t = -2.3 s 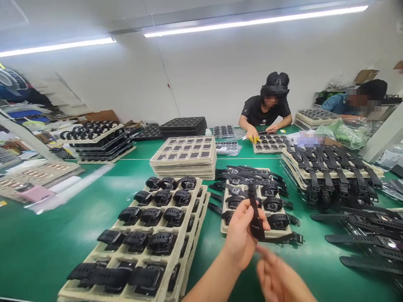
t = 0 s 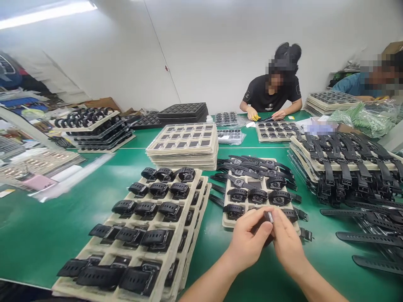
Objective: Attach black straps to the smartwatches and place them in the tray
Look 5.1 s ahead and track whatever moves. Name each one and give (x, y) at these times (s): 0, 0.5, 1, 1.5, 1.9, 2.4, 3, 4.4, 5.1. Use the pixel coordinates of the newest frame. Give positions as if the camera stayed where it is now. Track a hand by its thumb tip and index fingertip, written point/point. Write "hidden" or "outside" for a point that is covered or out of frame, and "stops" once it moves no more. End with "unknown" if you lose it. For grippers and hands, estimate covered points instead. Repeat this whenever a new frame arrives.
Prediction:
black smartwatch with strap: (266, 228) (267, 252) (268, 249) (277, 248) (280, 247) (274, 221) (259, 225) (269, 227) (268, 228)
left hand: (270, 222)/(275, 210) (274, 221)/(280, 240) (274, 221)/(279, 239) (280, 232)/(290, 254) (282, 234)/(290, 254) (266, 229)/(270, 221) (253, 213)/(258, 220) (275, 229)/(271, 216) (275, 225)/(272, 223)
right hand: (273, 211)/(260, 215) (273, 210)/(271, 219) (274, 209)/(275, 221) (281, 198)/(282, 215) (279, 201)/(279, 213) (275, 205)/(267, 210) (261, 226)/(250, 205) (270, 220)/(264, 218) (274, 225)/(262, 210)

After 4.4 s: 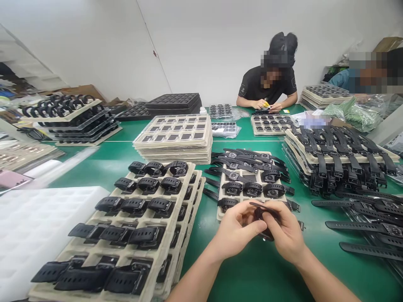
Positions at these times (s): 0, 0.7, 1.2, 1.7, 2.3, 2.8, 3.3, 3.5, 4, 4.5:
left hand: (270, 222)/(266, 209) (271, 219)/(266, 216) (269, 225)/(265, 214) (268, 222)/(263, 204) (261, 214)/(257, 204) (258, 209)/(253, 206) (264, 216)/(259, 208) (261, 214)/(257, 207) (260, 214)/(259, 206) (262, 218)/(262, 210)
right hand: (264, 213)/(259, 212) (268, 218)/(257, 204) (277, 216)/(271, 215) (275, 211)/(269, 212) (273, 211)/(266, 212) (272, 210)/(265, 211) (272, 209)/(263, 202) (269, 210)/(260, 208) (268, 208)/(260, 200) (263, 210)/(254, 200)

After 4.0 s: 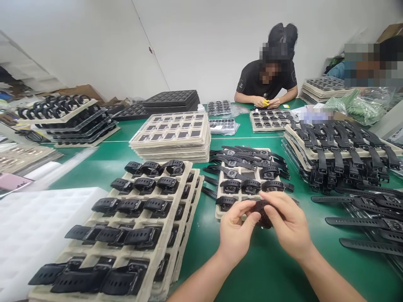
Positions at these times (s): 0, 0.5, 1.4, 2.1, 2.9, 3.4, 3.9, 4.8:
black smartwatch with strap: (263, 213) (262, 215) (265, 219) (240, 175) (243, 175) (243, 175) (246, 172) (244, 172)
black smartwatch with strap: (231, 173) (231, 173) (231, 173) (231, 173) (229, 167) (238, 196) (231, 205) (236, 205)
left hand: (258, 213)/(256, 204) (259, 216)/(259, 208) (253, 222)/(259, 221) (271, 236)/(266, 242) (267, 232)/(266, 239) (237, 207)/(241, 188) (225, 195)/(233, 193) (232, 197)/(241, 194)
right hand: (265, 206)/(257, 198) (260, 209)/(251, 199) (264, 201)/(264, 200) (240, 175)/(237, 173) (226, 168)/(230, 166) (243, 200)/(236, 188) (242, 178)/(243, 172) (244, 162)/(241, 164)

